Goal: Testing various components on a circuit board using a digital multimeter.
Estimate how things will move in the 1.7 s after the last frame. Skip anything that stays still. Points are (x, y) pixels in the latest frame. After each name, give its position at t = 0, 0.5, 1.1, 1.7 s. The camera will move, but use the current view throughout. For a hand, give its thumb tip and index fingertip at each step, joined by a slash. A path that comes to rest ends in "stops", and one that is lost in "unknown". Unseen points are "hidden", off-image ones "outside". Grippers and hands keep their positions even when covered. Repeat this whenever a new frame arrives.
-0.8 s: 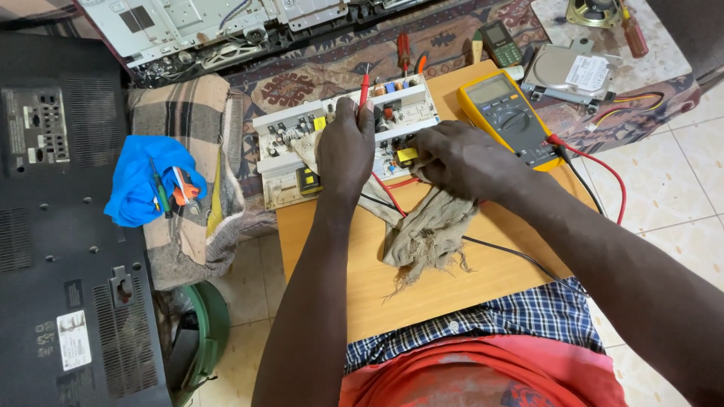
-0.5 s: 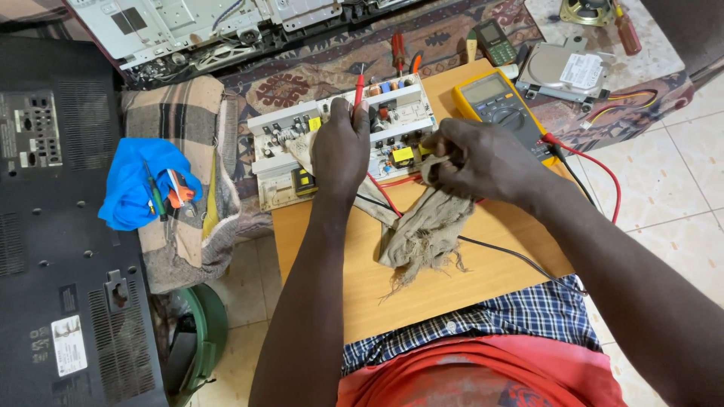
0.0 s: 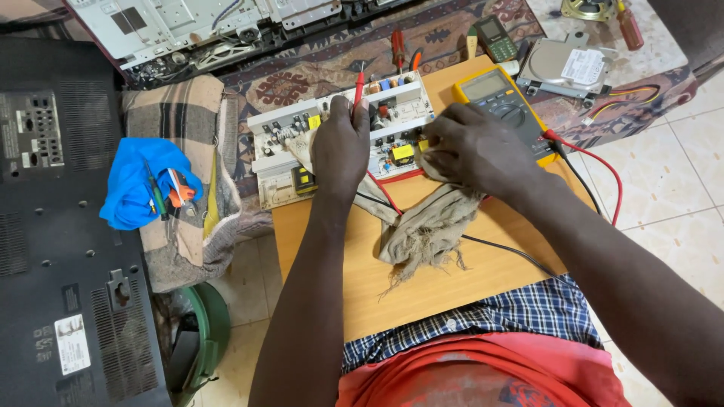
right hand: (434, 159)/(435, 141) (421, 164)/(420, 148) (445, 139)/(455, 129) (439, 143)/(439, 135)

